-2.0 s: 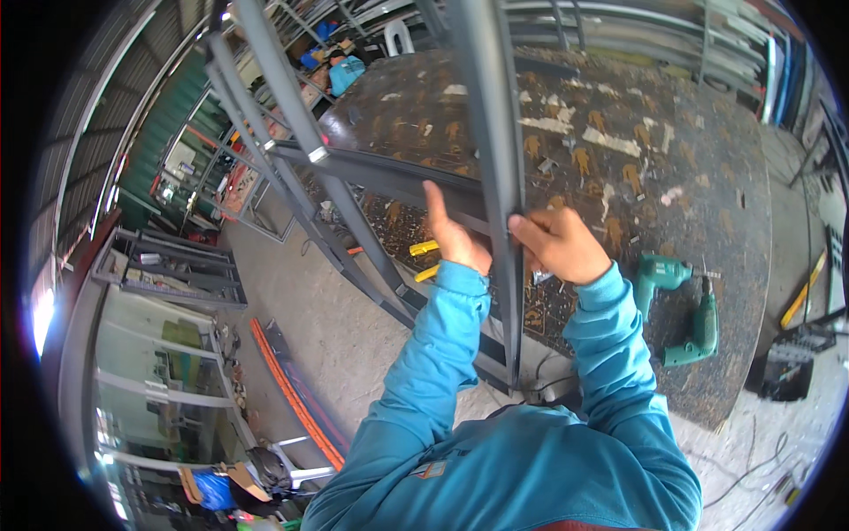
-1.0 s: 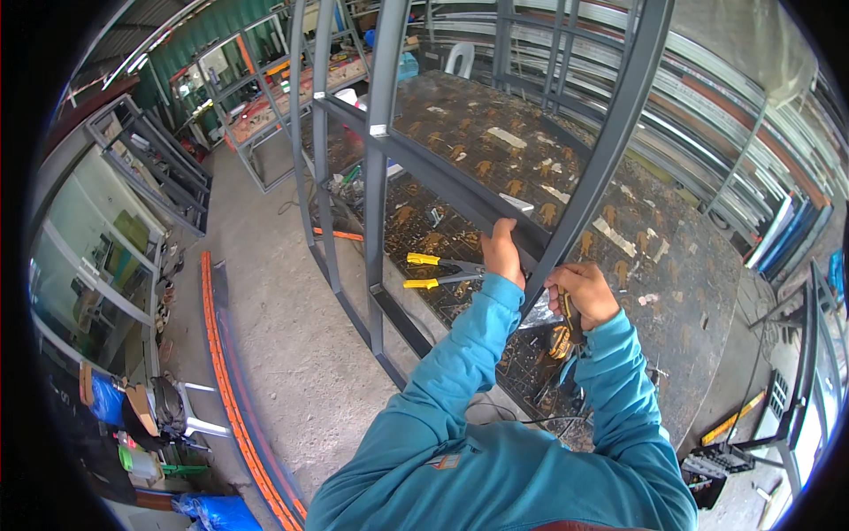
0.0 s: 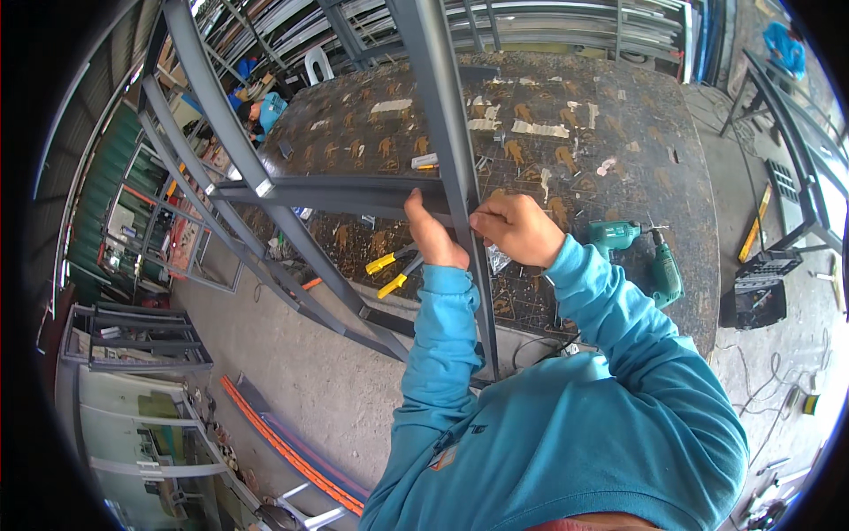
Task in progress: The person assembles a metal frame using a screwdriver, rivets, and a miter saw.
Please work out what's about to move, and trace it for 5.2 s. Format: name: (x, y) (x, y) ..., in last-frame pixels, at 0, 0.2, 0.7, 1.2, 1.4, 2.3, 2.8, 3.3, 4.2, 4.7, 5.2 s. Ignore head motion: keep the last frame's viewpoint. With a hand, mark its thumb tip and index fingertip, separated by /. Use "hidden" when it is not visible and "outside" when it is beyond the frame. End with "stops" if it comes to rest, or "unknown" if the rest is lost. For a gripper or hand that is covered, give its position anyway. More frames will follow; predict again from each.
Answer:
dark gray aluminum profile with orange tape: (365, 196) (359, 196) (361, 194) (285, 168) (300, 174) (674, 343) (712, 493) (735, 516) hidden hidden (766, 455)
left hand: (409, 190)/(435, 183) (411, 190)/(437, 183) (410, 181)/(423, 175) (273, 142)/(295, 126) (317, 139)/(346, 122) (568, 449)/(598, 417) (671, 487)/(682, 477) (706, 482)/(718, 475) (754, 512)/(766, 495) unknown
right hand: (474, 219)/(477, 228) (474, 213)/(476, 228) (520, 244)/(528, 245) (511, 249)/(513, 246) (511, 247)/(512, 236) (688, 393)/(656, 335) outside/(747, 515) unknown

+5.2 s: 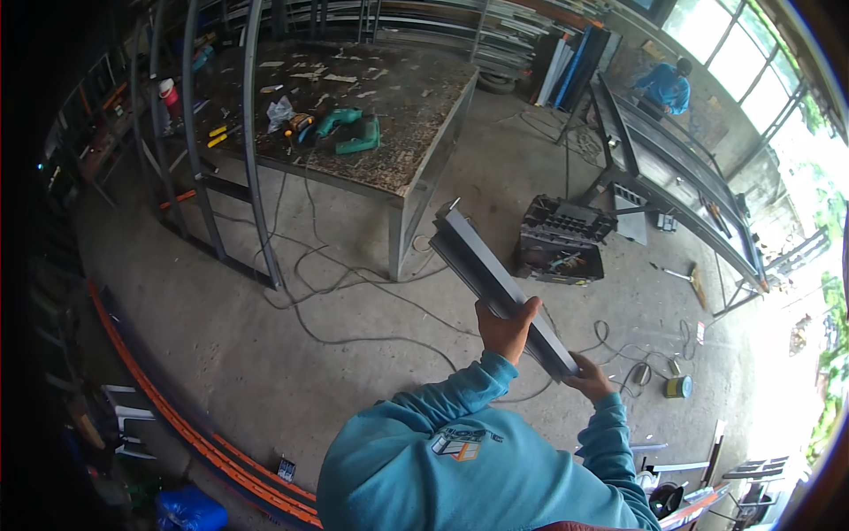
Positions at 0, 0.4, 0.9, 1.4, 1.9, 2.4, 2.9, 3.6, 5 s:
dark gray aluminum profile with orange tape: (501, 295) (543, 322) (555, 342) (610, 388) (716, 430) (723, 408) (712, 398) (723, 434) (660, 483)
left hand: (535, 300)/(503, 295) (539, 288)/(517, 258) (558, 284)/(540, 250) (664, 361)/(658, 323) (720, 426)/(729, 399) (724, 407)/(731, 399) (711, 401)/(711, 397) (725, 432)/(725, 433) (661, 483)/(659, 486)
right hand: (564, 380)/(571, 356) (567, 402)/(569, 391) (557, 428)/(556, 425) (572, 459)/(568, 453) (659, 449)/(664, 438) (711, 407)/(716, 403) (712, 420)/(710, 419) (708, 455)/(705, 454) (683, 496)/(679, 501)

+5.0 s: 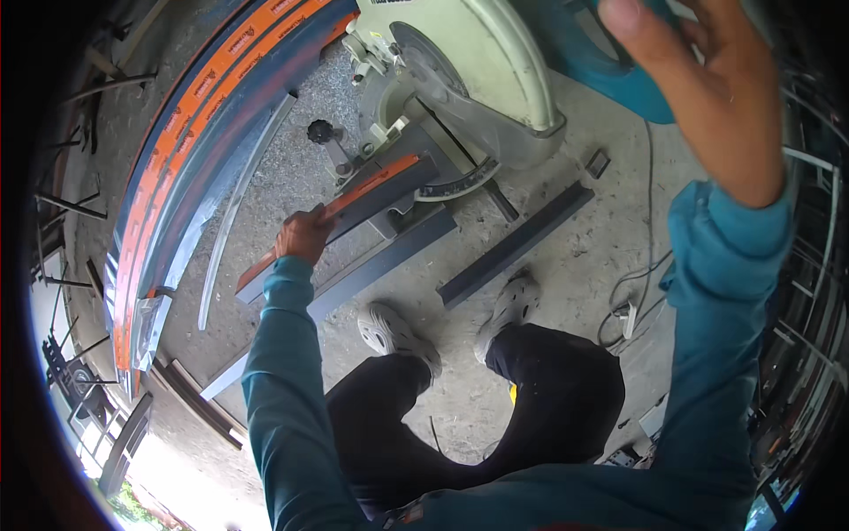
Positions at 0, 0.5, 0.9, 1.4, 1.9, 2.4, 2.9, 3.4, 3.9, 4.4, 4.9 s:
dark gray aluminum profile with orange tape: (338, 219) (357, 190) (355, 193) stops
Makita miter saw with teal handle: (471, 73) (487, 76) (484, 79) (492, 87) (492, 90) (495, 93) (503, 101) (509, 105) (507, 103) stops
left hand: (338, 222)/(326, 212) (366, 192)/(337, 200) (369, 188)/(335, 191) (374, 186)/(336, 186) (374, 187)/(337, 185) (375, 186)/(337, 189) stops
right hand: (647, 39)/outside (580, 83)/(613, 1) (553, 139)/(609, 11) (552, 183)/(617, 63) (554, 181)/(608, 84) (554, 186)/(610, 107) (556, 190)/(617, 116) (555, 198)/(618, 122) stops

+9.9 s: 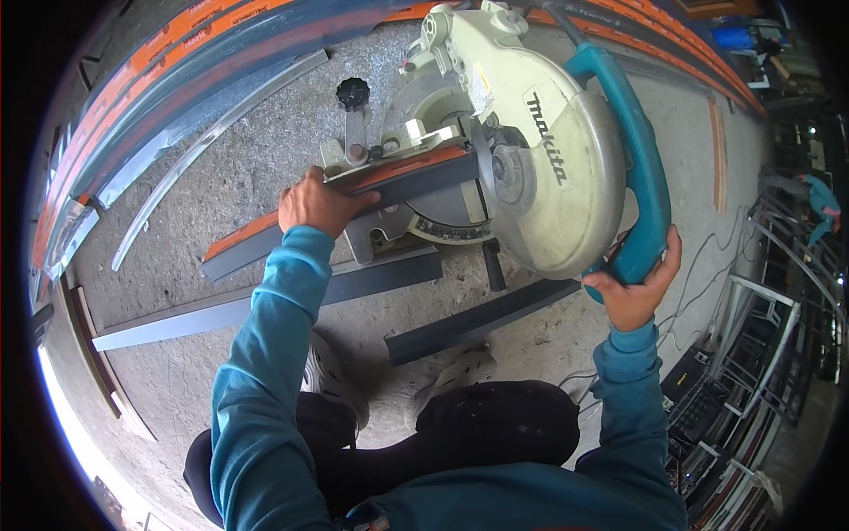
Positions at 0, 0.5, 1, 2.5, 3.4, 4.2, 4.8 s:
dark gray aluminum profile with orange tape: (341, 198) (346, 197) (334, 203) (284, 242) (298, 242) (343, 194) (345, 198)
Makita miter saw with teal handle: (535, 162) (548, 154) (591, 156) (584, 156) (589, 146) (567, 151) (546, 157)
left hand: (373, 198)/(316, 181) (369, 198)/(316, 178) (331, 222)/(298, 193) (237, 276)/(233, 233) (256, 275)/(249, 232) (363, 201)/(324, 192) (367, 198)/(312, 168)
right hand: (581, 282)/(667, 226) (607, 277)/(689, 197) (663, 219)/(732, 142) (671, 207)/(733, 133) (676, 207)/(741, 115) (627, 258)/(720, 162) (596, 276)/(692, 206)

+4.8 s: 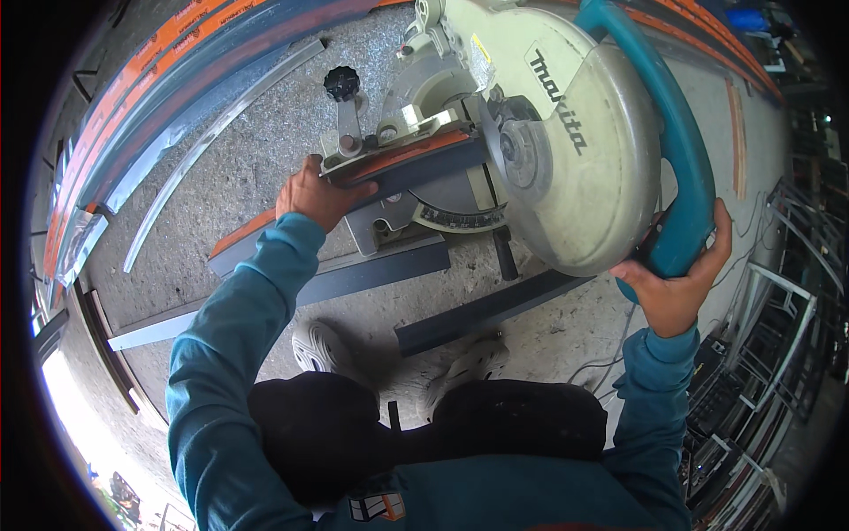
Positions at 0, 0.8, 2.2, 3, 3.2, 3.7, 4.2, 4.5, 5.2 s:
right hand: (609, 271)/(715, 197) (623, 263)/(728, 165) (590, 280)/(690, 216) (590, 280)/(689, 216) (591, 280)/(689, 216) (591, 277)/(688, 216) (590, 276)/(686, 214) (589, 277)/(685, 215) (593, 274)/(689, 209)

